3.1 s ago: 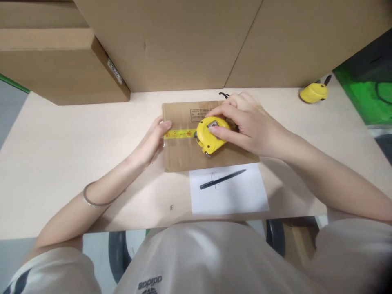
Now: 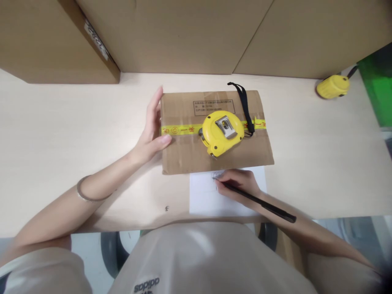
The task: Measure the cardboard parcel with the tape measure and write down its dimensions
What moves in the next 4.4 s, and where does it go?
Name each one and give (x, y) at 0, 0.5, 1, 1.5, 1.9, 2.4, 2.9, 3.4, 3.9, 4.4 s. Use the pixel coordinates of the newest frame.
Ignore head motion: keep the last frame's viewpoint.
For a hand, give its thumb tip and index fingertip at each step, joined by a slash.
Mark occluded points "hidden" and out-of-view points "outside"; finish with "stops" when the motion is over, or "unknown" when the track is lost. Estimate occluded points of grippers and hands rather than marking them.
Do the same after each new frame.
yellow tape measure with metal clip and black strap: (222, 132) (222, 132) (222, 132) (222, 132) (222, 132) (222, 132) (222, 132) (222, 132) (218, 129) (236, 126)
black pen: (255, 199) (256, 198) (258, 198) (258, 198) (258, 197) (258, 199) (215, 192) (216, 186) stops
left hand: (168, 148)/(164, 89) (169, 143)/(164, 89) (168, 148)/(164, 90) (168, 148)/(165, 90) (167, 147)/(164, 89) (169, 145)/(166, 90) (169, 142)/(165, 92) (170, 142)/(175, 110) (149, 115)/(175, 110) (167, 129)/(175, 111)
right hand: (217, 181)/(221, 187) (217, 184)/(224, 189) (220, 183)/(227, 189) (219, 183)/(224, 189) (219, 184)/(225, 190) (219, 184)/(224, 190) (247, 186)/(239, 188) (237, 141)/(237, 89) (207, 149)/(206, 116) (229, 140)/(228, 122)

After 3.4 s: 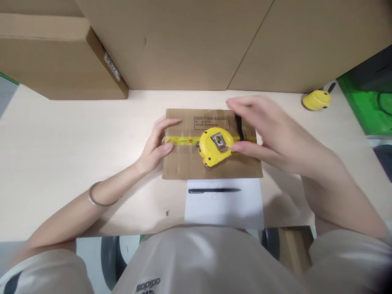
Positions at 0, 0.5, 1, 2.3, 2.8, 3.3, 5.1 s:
brown cardboard parcel with yellow tape: (213, 144) (213, 144) (213, 144) (214, 145) (214, 144) (214, 144) (237, 143)
yellow tape measure with metal clip and black strap: (216, 146) (213, 139) (229, 136) hidden (229, 84) (237, 155) hidden
left hand: (172, 150)/(177, 122) (155, 127)/(176, 122) (170, 139)/(177, 123) (214, 204)/(222, 176) (215, 205)/(235, 180) (212, 200)/(242, 187) (183, 180)/(183, 128)
right hand: (228, 149)/(227, 107) (203, 156)/(203, 128) (223, 148)/(222, 132) unknown

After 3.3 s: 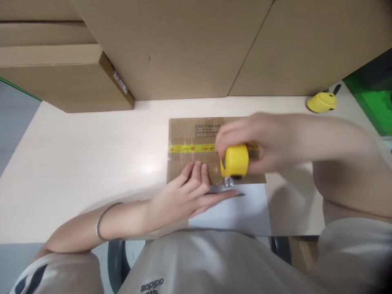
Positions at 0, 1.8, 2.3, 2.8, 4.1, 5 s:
brown cardboard parcel with yellow tape: (214, 150) (236, 150) (234, 149) (217, 145) (213, 146) (213, 145)
yellow tape measure with metal clip and black strap: (236, 161) hidden hidden hidden (213, 137) (213, 137)
black pen: (239, 195) (239, 195) (239, 195) (239, 195) (271, 217) (259, 220)
left hand: (214, 206)/(242, 193) (185, 185)/(183, 136) (185, 186)/(178, 124) (169, 134)/(173, 111) (173, 125)/(193, 129) (172, 125)/(193, 127)

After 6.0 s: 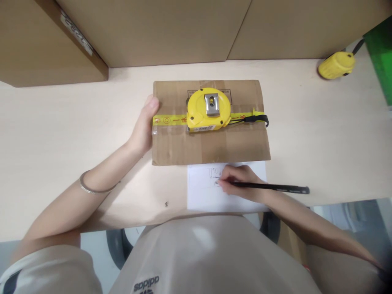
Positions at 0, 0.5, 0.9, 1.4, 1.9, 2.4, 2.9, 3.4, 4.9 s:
black pen: (263, 186) (259, 194) (260, 194) (258, 194) (258, 194) (261, 195) (258, 193) (259, 193) (225, 195)
left hand: (158, 95)/(173, 96) (157, 95)/(171, 98) (158, 96)/(171, 98) (157, 96)/(171, 97) (157, 95)/(170, 98) (157, 95)/(171, 98) (157, 96)/(172, 97) (157, 95)/(171, 96) (132, 93)/(170, 99)
right hand: (220, 183)/(226, 186) (217, 184)/(223, 190) (217, 184)/(224, 190) (218, 186)/(224, 193) (218, 183)/(223, 190) (219, 184)/(226, 191) (217, 185)/(224, 192) (218, 185)/(224, 191) (197, 134)/(200, 95)

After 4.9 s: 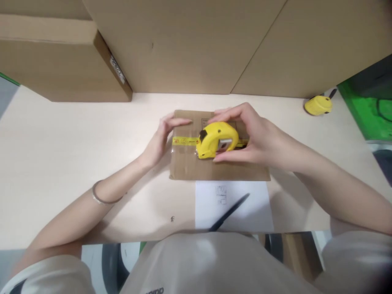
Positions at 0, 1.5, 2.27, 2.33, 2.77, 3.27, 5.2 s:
brown cardboard parcel with yellow tape: (219, 145) (220, 147) (219, 146) (220, 145) (219, 146) (223, 146) (232, 147)
yellow tape measure with metal clip and black strap: (217, 140) (185, 138) (249, 123) (247, 103) (245, 93) (299, 123) hidden
left hand: (161, 118)/(188, 123) (159, 117)/(178, 114) (229, 204)/(247, 182) (230, 204)/(245, 181) (228, 203)/(242, 179) (176, 126)/(171, 108) (178, 182)/(170, 121)
right hand: (211, 154)/(214, 124) (198, 141)/(174, 132) (258, 125)/(241, 128) (252, 107)/(235, 109) (246, 100)/(232, 103) (288, 133)/(288, 126) unknown

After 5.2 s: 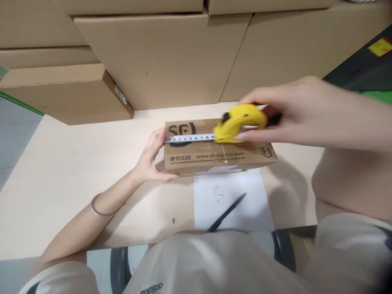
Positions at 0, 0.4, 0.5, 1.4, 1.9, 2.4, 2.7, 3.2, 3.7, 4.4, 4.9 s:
yellow tape measure with metal clip and black strap: hidden (189, 105) (243, 72) (213, 145) stops
black pen: (227, 212) (227, 212) (227, 212) (227, 212) (275, 219) (259, 208) (253, 213) (251, 212) (253, 212) (250, 211) (254, 219)
left hand: (176, 184)/(162, 131) (177, 176)/(162, 123) (167, 138)/(173, 123) (170, 138)/(176, 127) (176, 148)/(180, 132) (175, 148)/(179, 133) stops

